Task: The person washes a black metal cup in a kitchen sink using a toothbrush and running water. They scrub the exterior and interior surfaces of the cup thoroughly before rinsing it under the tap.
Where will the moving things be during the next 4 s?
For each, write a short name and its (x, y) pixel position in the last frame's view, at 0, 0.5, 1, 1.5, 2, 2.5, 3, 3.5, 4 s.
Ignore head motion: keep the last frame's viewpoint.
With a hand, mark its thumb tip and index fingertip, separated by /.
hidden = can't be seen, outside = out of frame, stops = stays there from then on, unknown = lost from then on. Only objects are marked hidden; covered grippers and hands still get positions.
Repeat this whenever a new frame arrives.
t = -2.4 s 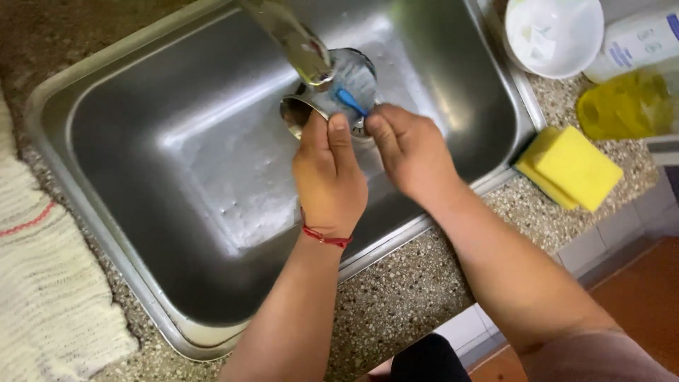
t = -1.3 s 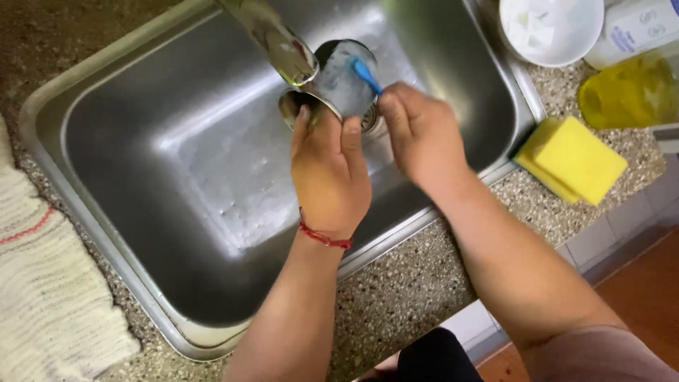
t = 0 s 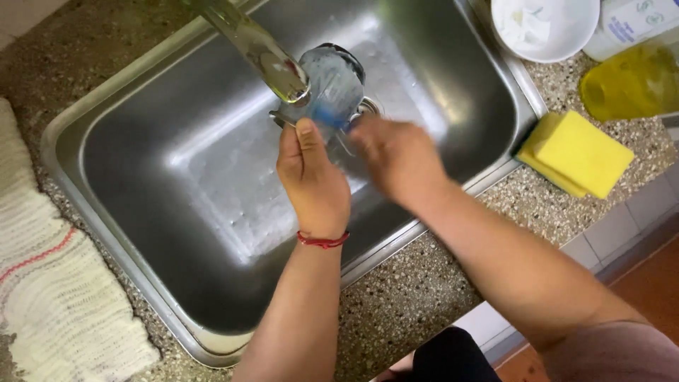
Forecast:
black metal cup with white lettering: (327, 87) (322, 94) (324, 89) (318, 101) (326, 99) (327, 105) stops
blue and yellow toothbrush: (348, 125) (333, 140) (340, 132) (346, 131) (348, 127) (356, 121) (349, 134) (343, 143) (342, 147)
left hand: (300, 126)/(323, 137) (287, 122)/(297, 108) (277, 128)/(291, 118) (271, 131)/(294, 113) (282, 137)/(297, 125) (286, 144)/(293, 135) (286, 139)/(299, 128) (277, 138)/(299, 137) (276, 125)/(302, 112)
right hand: (349, 131)/(353, 137) (340, 143)/(349, 152) (345, 137)/(356, 145) (347, 135)/(360, 144) (352, 132)/(366, 138) (358, 128)/(367, 139) (349, 138)/(359, 146) (348, 143)/(352, 153) (347, 147)/(349, 152)

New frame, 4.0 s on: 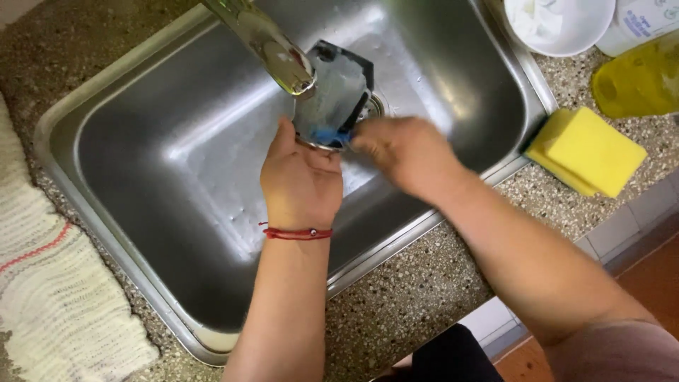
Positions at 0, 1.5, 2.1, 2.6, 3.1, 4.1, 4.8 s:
black metal cup with white lettering: (333, 93) (330, 77) (343, 88) (343, 102) (324, 92) (344, 103) (318, 105)
blue and yellow toothbrush: (348, 138) (348, 125) (384, 87) (384, 93) (378, 71) (382, 48) (351, 63)
left hand: (279, 114)/(306, 101) (319, 126)/(332, 119) (367, 117)/(353, 136) (342, 117)/(330, 102) (270, 100)/(264, 134) outside (237, 115)/(251, 89)
right hand: (353, 138)/(355, 143) (354, 129)/(354, 144) (393, 91)/(382, 112) (391, 97)/(392, 123) (388, 45)/(363, 77) (358, 72)/(354, 63) (331, 74)/(322, 74)

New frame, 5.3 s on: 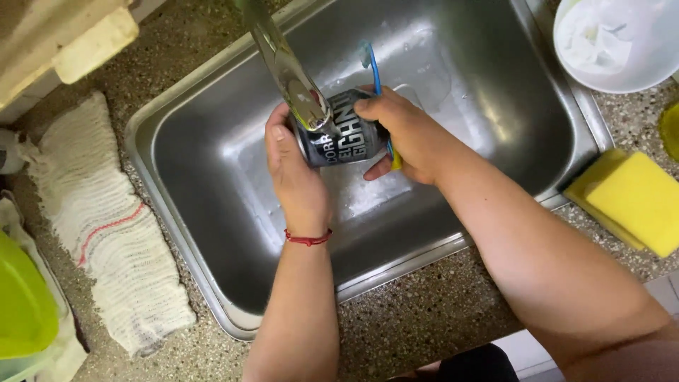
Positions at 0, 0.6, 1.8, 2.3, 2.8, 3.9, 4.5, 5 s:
black metal cup with white lettering: (339, 129) (335, 130) (344, 120) (355, 125) (339, 140) (325, 140) (350, 116) (355, 118)
blue and yellow toothbrush: (379, 93) (380, 97) (387, 93) (391, 88) (381, 98) (368, 121) (401, 105) (397, 105)
left hand: (273, 130)/(289, 105) (279, 126)/(288, 98) (350, 136)/(314, 86) (330, 149)/(301, 91) (322, 183)/(304, 108) (291, 118)/(257, 112) (388, 136)/(320, 87) (337, 133)/(324, 92)
right hand: (353, 104)/(349, 94) (355, 111)/(346, 94) (363, 106)/(352, 90) (370, 92)/(354, 94) (360, 93)/(340, 111) (353, 115)/(331, 108) (380, 94)/(363, 115) (378, 88)/(361, 107)

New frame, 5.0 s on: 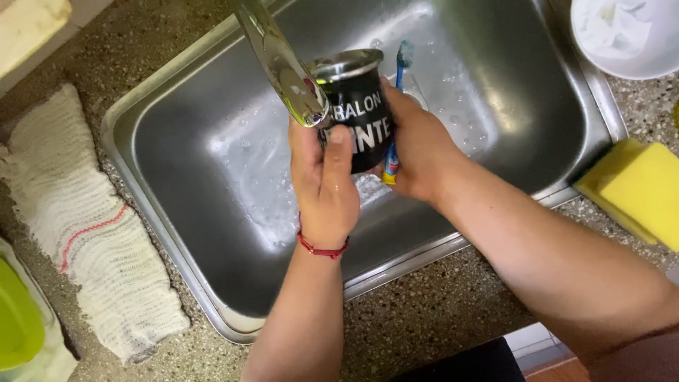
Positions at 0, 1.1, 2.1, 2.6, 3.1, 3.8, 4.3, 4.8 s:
black metal cup with white lettering: (352, 111) (361, 115) (404, 78) (391, 87) (385, 81) (383, 83) (377, 87) (374, 87)
blue and yellow toothbrush: (398, 95) (406, 88) (441, 75) (435, 80) (430, 78) (427, 89) (423, 89) (420, 89)
left hand: (334, 130)/(319, 83) (393, 142)/(337, 88) (387, 149)/(343, 84) (327, 159)/(304, 88) (312, 136)/(302, 100) (320, 135)/(309, 96) (312, 138)/(309, 98) (364, 145)/(332, 132)
right hand: (377, 76)/(358, 98) (381, 93)/(365, 104) (425, 36)/(388, 52) (418, 41)/(382, 59) (429, 46)/(420, 72) (416, 50)/(408, 82) (413, 53)/(410, 85) (415, 53)/(404, 76)

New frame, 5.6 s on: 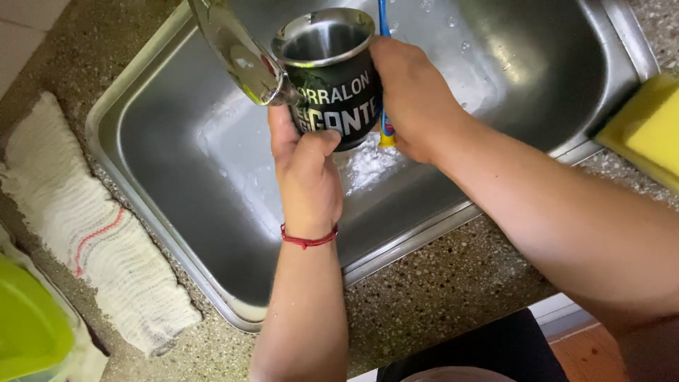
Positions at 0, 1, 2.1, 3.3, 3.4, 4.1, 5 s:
black metal cup with white lettering: (331, 83) (328, 85) (309, 113) (328, 131) (327, 131) (330, 123) (257, 99)
blue and yellow toothbrush: (385, 69) (379, 73) (355, 80) (370, 98) (369, 97) (379, 51) hidden
left hand: (330, 138)/(295, 70) (300, 120)/(294, 73) (330, 109)/(287, 86) (174, 76)/(183, 52) (170, 71)/(172, 47) (307, 155)/(296, 180) (221, 124)/(252, 94)
right hand: (376, 46)/(385, 70) (360, 31)/(340, 67) (317, 68)/(312, 81) (345, 78)/(323, 93) (342, 79)/(316, 94) (349, 45)/(346, 79) unknown

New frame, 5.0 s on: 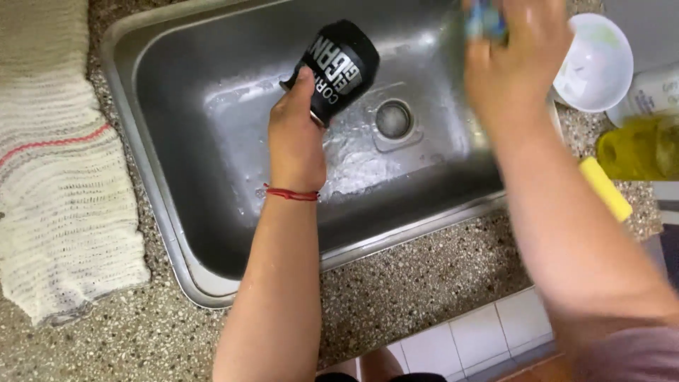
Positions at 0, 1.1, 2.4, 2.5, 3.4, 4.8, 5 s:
black metal cup with white lettering: (334, 70) (331, 75) (324, 72) (336, 72) (330, 67) (334, 60) (327, 54)
blue and yellow toothbrush: hidden (356, 90) (362, 87) (348, 111) (354, 101) (377, 73) (375, 79)
left hand: (304, 73)/(321, 68) (300, 90)/(313, 89) (306, 83)/(319, 81) (304, 86)/(320, 85) (341, 110)/(338, 126) (354, 90)/(342, 106) (343, 84)/(335, 95)

